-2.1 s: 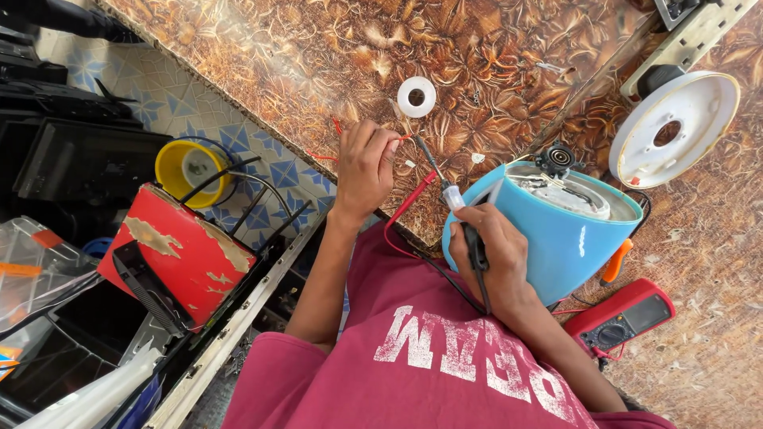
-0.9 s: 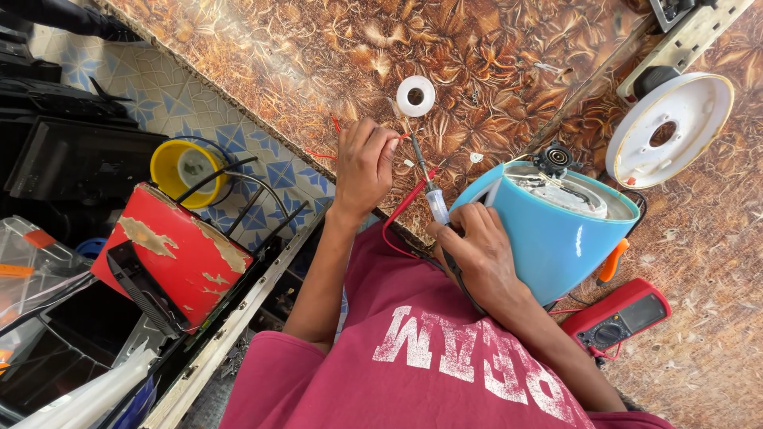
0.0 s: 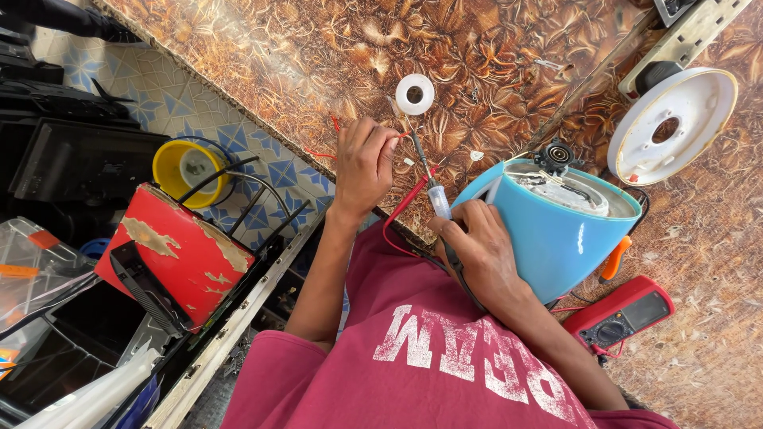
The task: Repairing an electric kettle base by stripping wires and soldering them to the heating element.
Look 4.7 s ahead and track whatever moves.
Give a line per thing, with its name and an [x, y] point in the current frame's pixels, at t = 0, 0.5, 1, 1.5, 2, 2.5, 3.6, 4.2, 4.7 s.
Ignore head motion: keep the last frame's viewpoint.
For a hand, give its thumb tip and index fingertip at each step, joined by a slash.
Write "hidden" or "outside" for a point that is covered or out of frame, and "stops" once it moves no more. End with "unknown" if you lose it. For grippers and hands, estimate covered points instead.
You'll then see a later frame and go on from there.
soldering iron: [439, 201] [458, 195] [454, 193] [453, 191] [451, 194] [445, 197] [439, 204] [438, 203] [460, 196]
right hand: [447, 225]/[431, 227] [466, 219]/[456, 214] [459, 217]/[456, 204] [456, 218]/[456, 204] [450, 219]/[441, 208] [447, 224]/[434, 216] [445, 231]/[423, 221] [445, 230]/[426, 222] [472, 222]/[464, 212]

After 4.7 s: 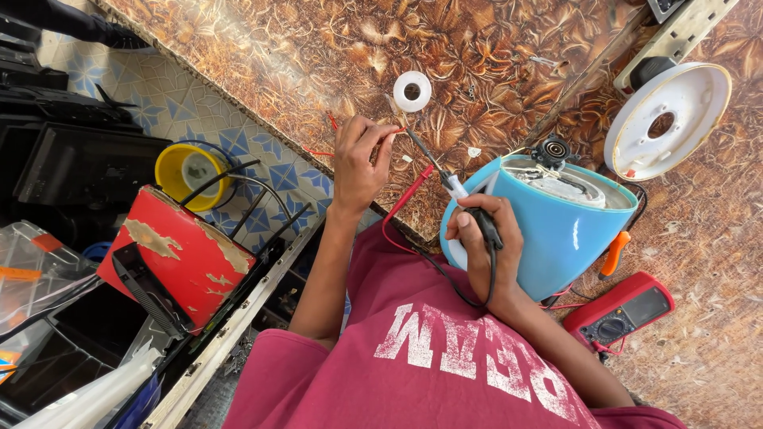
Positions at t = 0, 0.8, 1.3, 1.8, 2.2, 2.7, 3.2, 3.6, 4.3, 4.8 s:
right hand: [468, 214]/[460, 204] [457, 210]/[455, 198] [457, 210]/[453, 197] [456, 209]/[453, 197] [456, 209]/[452, 197] [456, 209]/[453, 196] [454, 210]/[451, 196] [452, 210]/[450, 195] [468, 219]/[464, 206] [453, 216]/[452, 201]

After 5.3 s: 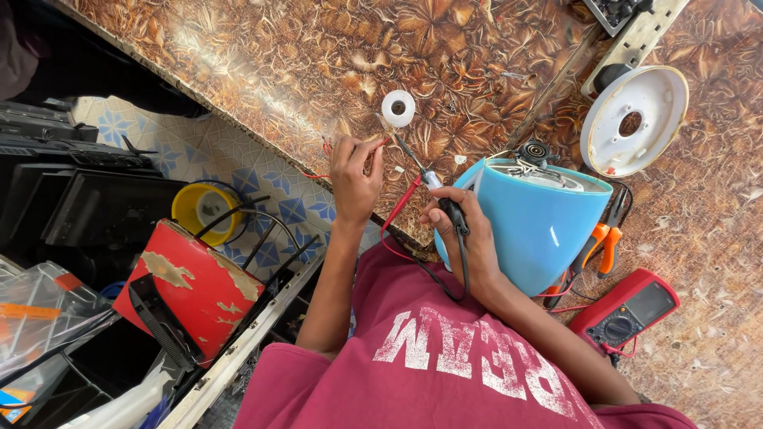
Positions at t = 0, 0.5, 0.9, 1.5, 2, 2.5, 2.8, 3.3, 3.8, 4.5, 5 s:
soldering iron: [433, 182] [431, 182] [432, 181] [432, 180] [433, 180] [438, 181] [482, 192] [621, 156] [642, 223] [673, 326] [642, 225]
thin red wire: [371, 150] [372, 150] [372, 149] [372, 148] [372, 147] [375, 148] [371, 152] [386, 179] [450, 196] [497, 263] [498, 282]
blue electric kettle: [532, 222] [532, 222] [532, 222] [532, 222] [532, 222] [532, 222] [532, 222] [532, 222] [534, 236] [556, 274] [559, 291]
black kettle thermostat connector: [533, 151] [533, 151] [533, 151] [533, 151] [533, 151] [533, 151] [533, 151] [533, 151] [533, 151] [533, 151] [571, 224]
left hand: [376, 148]/[381, 143] [377, 147]/[383, 143] [376, 148]/[381, 143] [376, 148]/[381, 143] [379, 148]/[383, 143] [379, 150]/[384, 145] [377, 153]/[383, 146] [403, 168]/[409, 169] [468, 196]/[467, 207] [535, 269]/[507, 269] [524, 299]/[495, 286]
right hand: [438, 209]/[435, 192] [437, 209]/[434, 192] [437, 209]/[435, 192] [435, 209]/[434, 191] [435, 210]/[433, 191] [439, 210]/[437, 192] [478, 227]/[482, 209] [595, 179]/[599, 164] [608, 263]/[627, 249] [664, 368]/[676, 349] [591, 276]/[635, 240]

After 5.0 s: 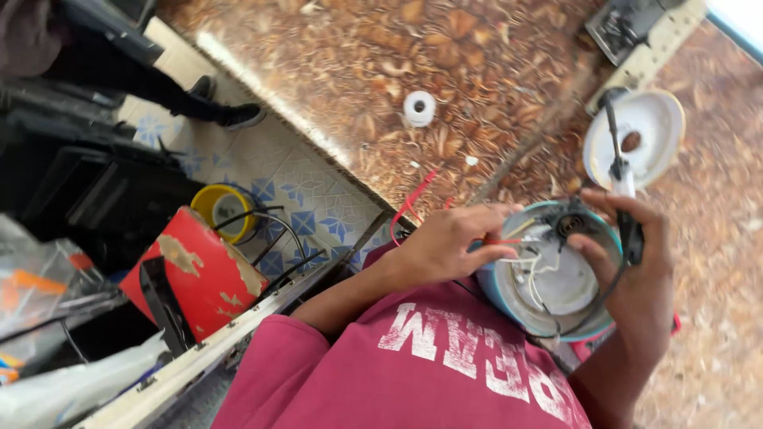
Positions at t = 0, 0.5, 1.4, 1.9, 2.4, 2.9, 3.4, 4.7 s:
soldering iron: [622, 185] [647, 244] [602, 265] [585, 292] [595, 301] [623, 290] [635, 267] [649, 265]
thin red wire: [491, 242] [477, 232] [479, 228] [481, 243] [512, 245] [524, 256] [531, 264] [540, 278]
blue electric kettle: [551, 272] [538, 278] [532, 264] [540, 278] [571, 281] [581, 274] [585, 261] [576, 251]
black kettle thermostat connector: [569, 225] [590, 257] [574, 275] [547, 291] [519, 301] [523, 296] [524, 281] [524, 270]
left hand: [514, 257]/[488, 247] [494, 228]/[491, 237] [503, 228]/[487, 236] [507, 239]/[491, 246] [528, 250]/[510, 257] [544, 261]/[525, 265] [557, 287]/[531, 287] [570, 278]/[544, 284]
right hand: [577, 235]/[616, 201] [573, 276]/[626, 267] [553, 303]/[589, 287] [536, 317]/[566, 311] [552, 330]/[575, 318] [578, 320]/[601, 306] [594, 300]/[613, 285] [580, 287]/[617, 280]

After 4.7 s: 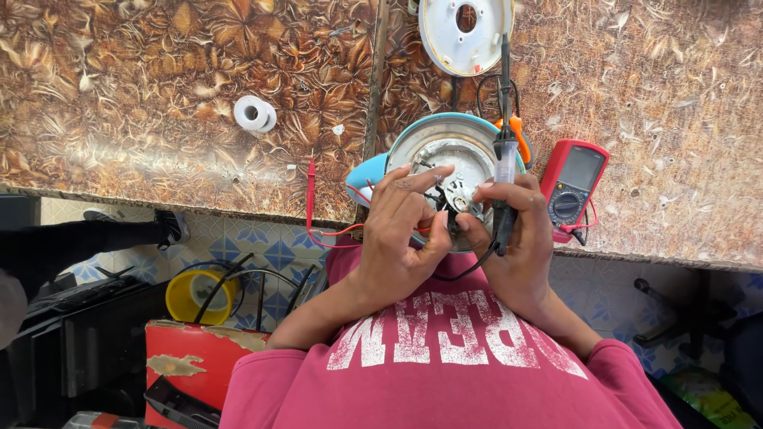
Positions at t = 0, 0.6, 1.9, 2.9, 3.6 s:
soldering iron: [505, 160] [509, 150] [523, 139] [507, 114] [544, 143]
thin red wire: [422, 230] [420, 217] [423, 218] [409, 203] [415, 211]
blue electric kettle: [444, 182] [442, 176] [439, 172] [429, 175] [438, 176]
black kettle thermostat connector: [454, 198] [455, 189] [448, 179] [444, 170] [447, 180]
left hand: [446, 214]/[429, 233] [447, 208]/[431, 224] [439, 206]/[422, 224] [424, 199]/[409, 216] [431, 201]/[413, 221]
right hand: [463, 214]/[487, 190] [473, 206]/[494, 181] [490, 208]/[512, 172] [489, 158]/[498, 139] [512, 195]/[538, 169]

